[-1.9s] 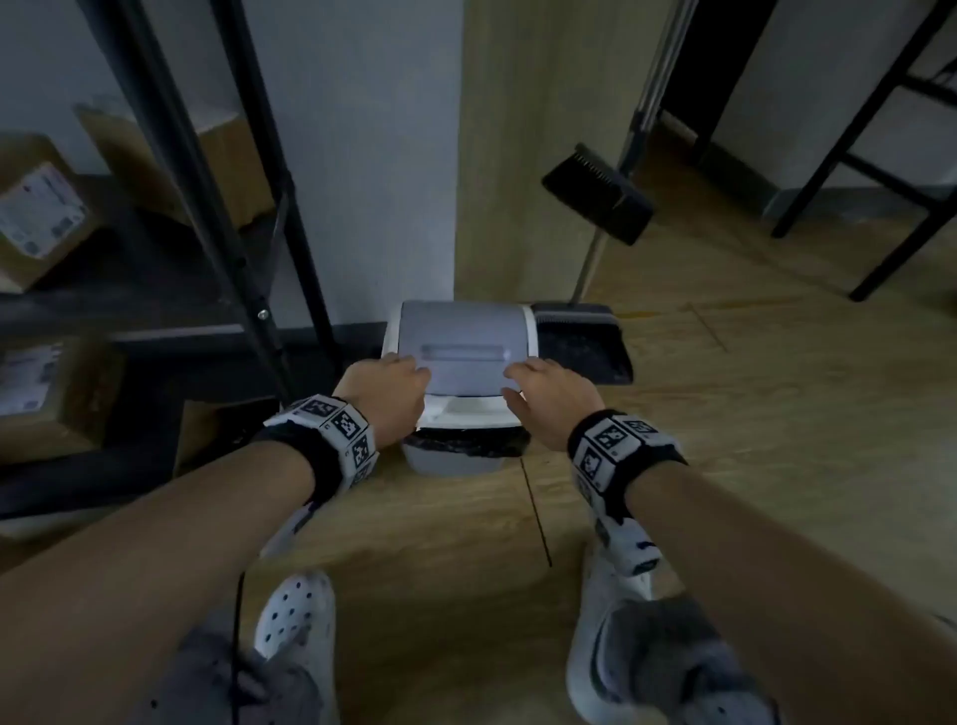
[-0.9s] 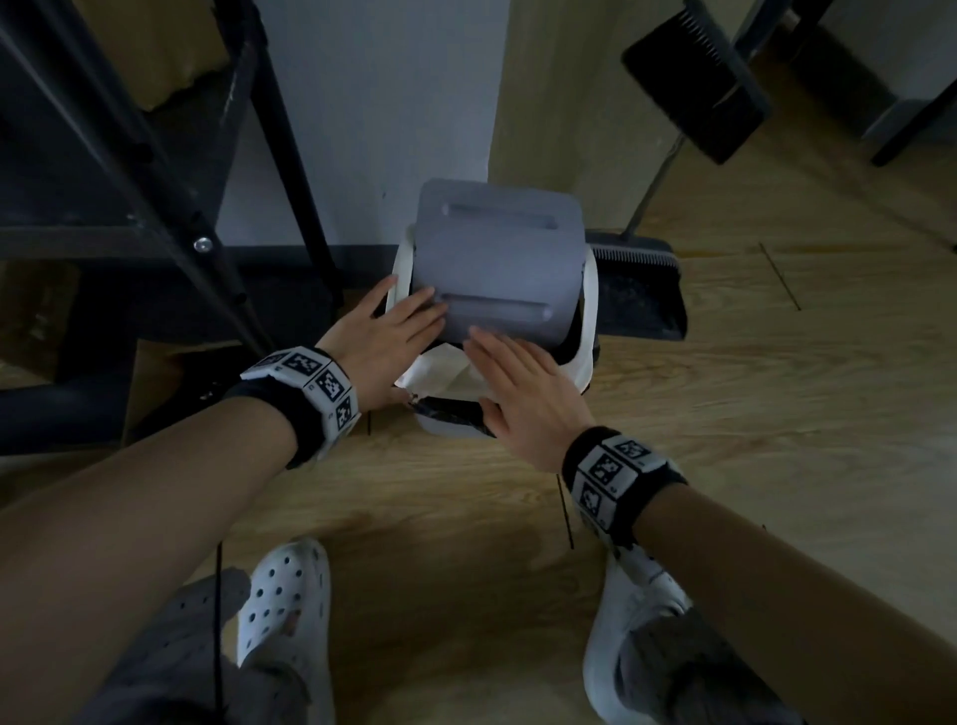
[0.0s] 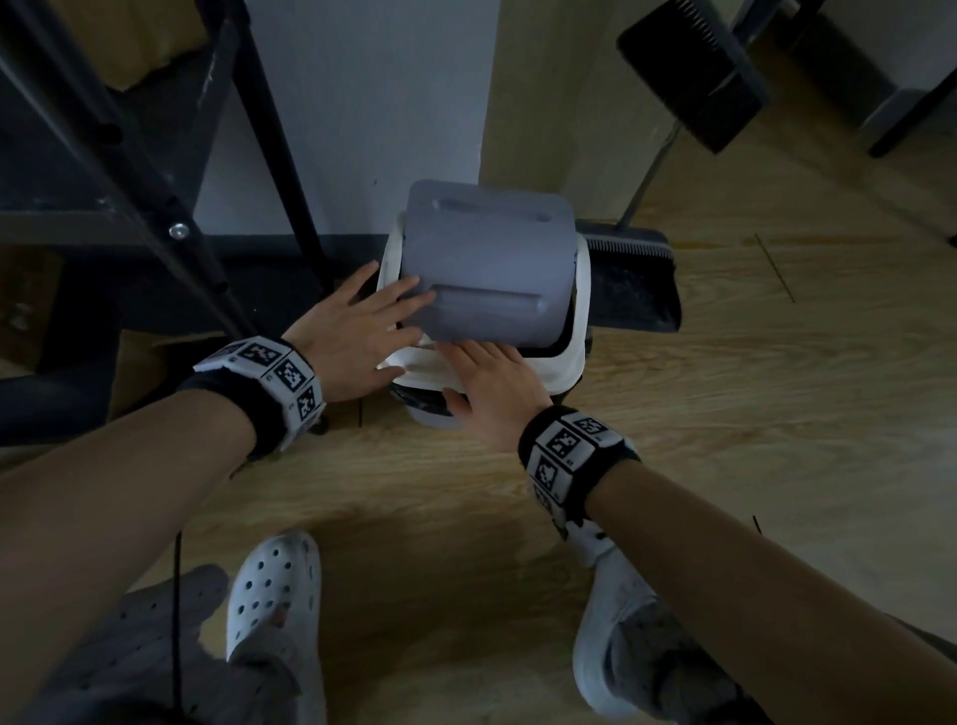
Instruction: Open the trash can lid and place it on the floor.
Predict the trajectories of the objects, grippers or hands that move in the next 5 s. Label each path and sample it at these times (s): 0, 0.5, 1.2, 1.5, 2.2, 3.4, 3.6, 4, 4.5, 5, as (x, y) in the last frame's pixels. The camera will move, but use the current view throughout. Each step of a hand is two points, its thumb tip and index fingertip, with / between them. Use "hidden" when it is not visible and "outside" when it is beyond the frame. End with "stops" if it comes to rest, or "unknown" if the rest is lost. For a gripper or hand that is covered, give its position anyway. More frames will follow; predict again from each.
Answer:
gray and white trash can lid: (487, 284) (487, 275) (487, 285) (485, 293) (485, 295) (484, 304) (483, 302) (480, 303) (484, 305) (483, 295)
left hand: (410, 368)/(426, 324) (425, 375)/(429, 340) (418, 347)/(430, 303) (417, 325)/(432, 295) (422, 334)/(415, 237) (400, 275)/(395, 320) (402, 269)/(390, 314) (400, 264)/(392, 315) (406, 256)/(392, 308) (396, 247)/(399, 290)
right hand: (445, 385)/(437, 336) (479, 399)/(471, 340) (495, 361)/(491, 304) (520, 358)/(524, 301) (554, 317)/(574, 259) (557, 336)/(555, 337) (556, 334)/(560, 339) (571, 303)/(566, 331) (570, 280)/(561, 333) (580, 269)/(566, 324)

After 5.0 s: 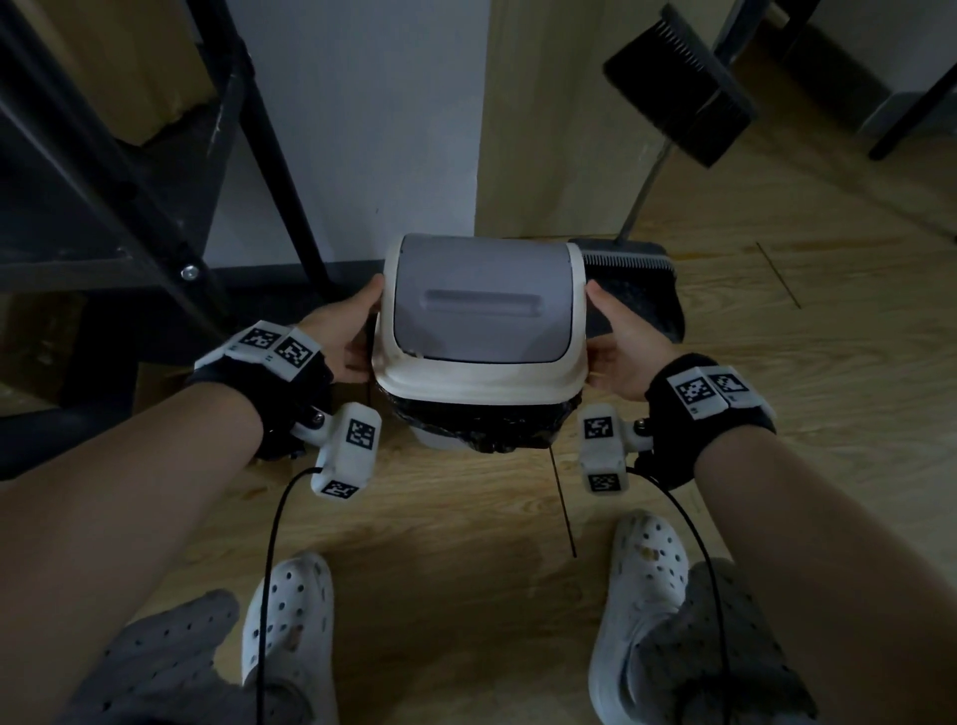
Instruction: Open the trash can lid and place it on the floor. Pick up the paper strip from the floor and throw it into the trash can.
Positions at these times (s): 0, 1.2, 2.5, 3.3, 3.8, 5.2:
gray and white trash can lid: (481, 317) (760, 340) (717, 482) (702, 501) stops
white paper strip: hidden (556, 480) (556, 480) (556, 480) (556, 480) (474, 510)
left hand: (396, 275)/(401, 315) (684, 255)/(618, 289) (671, 438)/(669, 445) (651, 472)/(643, 458) (493, 512)/(487, 493) (432, 500)/(442, 462)
right hand: (574, 288)/(565, 341) (893, 431)/(847, 395) (757, 570)/(757, 536) (777, 534)/(786, 523) (580, 512)/(579, 491) (506, 494)/(496, 491)

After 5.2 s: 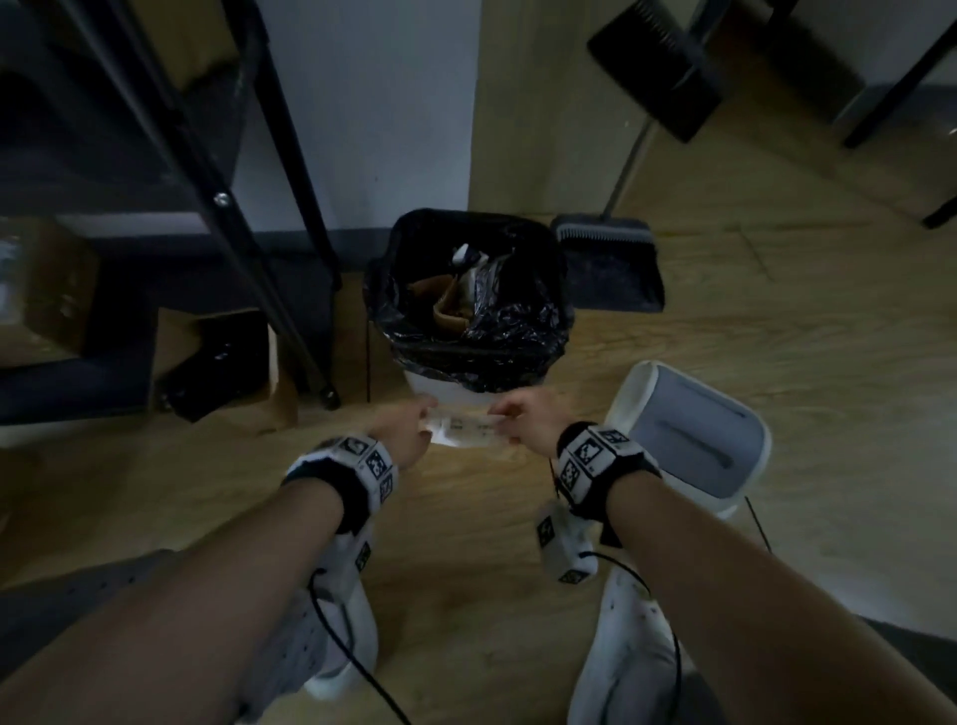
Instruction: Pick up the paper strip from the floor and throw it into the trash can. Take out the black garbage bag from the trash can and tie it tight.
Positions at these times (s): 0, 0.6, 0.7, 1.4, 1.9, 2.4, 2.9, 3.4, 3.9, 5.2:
white paper strip: (465, 428) (478, 297) (469, 300) (468, 316) stops
left hand: (428, 427)/(437, 398) (423, 279)/(441, 265) (419, 282)/(435, 273) (398, 290)/(410, 281) (415, 360)/(413, 360) (408, 360)/(411, 358) (402, 307)/(402, 311) (381, 292)/(373, 307) (380, 263)/(381, 263) (382, 255)/(383, 257)
right hand: (493, 421)/(485, 420) (519, 290)/(515, 290) (509, 293)/(504, 292) (523, 284)/(530, 280) (557, 372)/(553, 375) (545, 376)/(543, 375) (558, 309)/(558, 302) (559, 258)/(575, 277) (575, 256)/(575, 258) (568, 238)/(563, 252)

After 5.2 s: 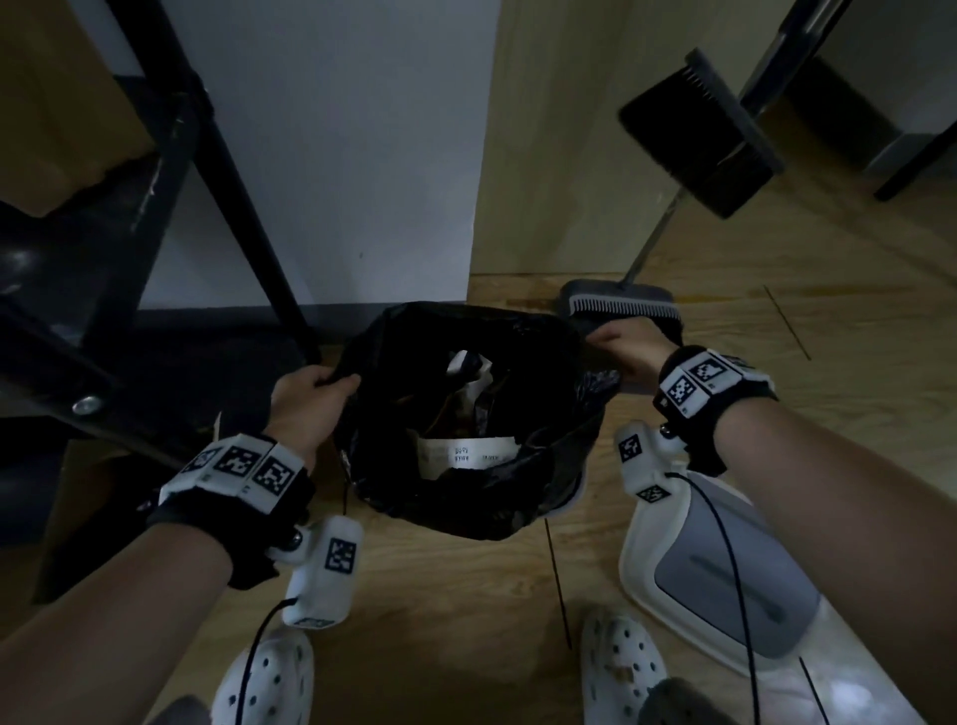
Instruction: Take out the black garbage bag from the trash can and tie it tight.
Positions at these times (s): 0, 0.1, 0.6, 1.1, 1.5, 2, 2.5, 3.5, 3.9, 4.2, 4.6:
black garbage bag: (471, 419) (472, 419) (474, 420) (477, 414) (469, 410) (455, 412) (476, 410) (471, 432) (478, 428) (500, 437) (504, 472)
left hand: (358, 374)/(360, 375) (360, 366)/(359, 367) (361, 386)/(357, 404) (375, 407)/(369, 397) (364, 379)/(336, 372) (371, 373)/(364, 369) (378, 374)/(378, 356) (385, 348)/(366, 366) (423, 359)/(433, 367) (450, 377)/(460, 379) (469, 399)/(479, 405)
right hand: (594, 349)/(586, 363) (590, 330)/(582, 342) (587, 336)/(584, 327) (582, 380)/(573, 374) (563, 357)/(599, 305) (505, 483)/(500, 469) (587, 348)/(605, 338) (613, 391)/(627, 352) (602, 500)/(593, 515) (665, 542)/(646, 509) (640, 601)/(668, 604)

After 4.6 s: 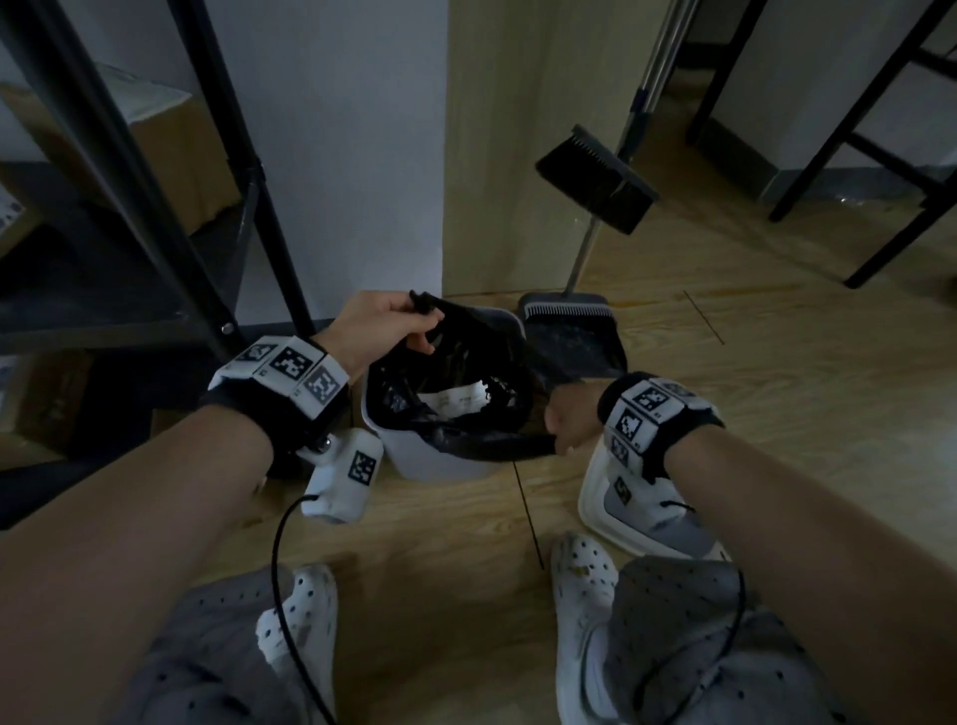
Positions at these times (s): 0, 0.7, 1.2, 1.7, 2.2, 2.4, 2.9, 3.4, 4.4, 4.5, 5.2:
black garbage bag: (467, 381) (473, 377) (485, 369) (450, 360) stops
left hand: (438, 317)/(444, 320) (449, 302)/(453, 312) (502, 320)/(510, 305) (453, 293)/(464, 294) (443, 282)/(456, 290) (432, 276)/(446, 285) (448, 283)/(452, 287) (436, 272)/(453, 267) (428, 303)/(434, 291) (429, 297)/(433, 289) (442, 286)/(438, 283)
right hand: (558, 451)/(573, 446) (553, 315)/(539, 299) (484, 285)/(487, 280) (451, 262)/(450, 256) (472, 285)/(464, 277) (469, 276)/(468, 260) (459, 281)/(450, 273) (450, 287)/(455, 269) (456, 285)/(429, 283) (454, 290)/(430, 287) (455, 276)/(451, 267)

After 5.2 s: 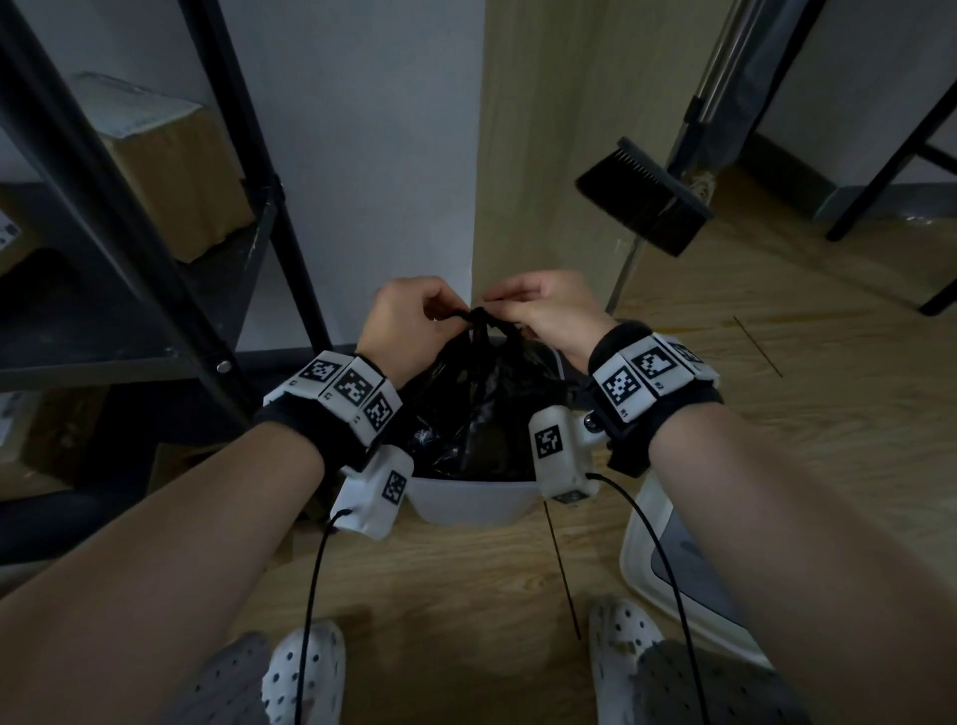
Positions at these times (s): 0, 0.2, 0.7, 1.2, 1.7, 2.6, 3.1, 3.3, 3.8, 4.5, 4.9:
left hand: (472, 318)/(468, 314) (459, 305)/(452, 311) (412, 294)/(409, 301) (466, 312)/(471, 323) (491, 322)/(493, 321) (471, 324)/(473, 332) (419, 318)/(427, 332) (395, 327)/(405, 338) (368, 359)/(369, 368) (485, 345)/(479, 337) (455, 354)/(475, 340)
right hand: (487, 307)/(482, 296) (503, 307)/(504, 299) (554, 339)/(550, 347) (550, 279)/(549, 291) (501, 321)/(497, 299) (512, 316)/(511, 320) (547, 361)/(552, 364) (557, 364)/(567, 377) (588, 384)/(598, 398) (479, 328)/(461, 323) (472, 369)/(456, 345)

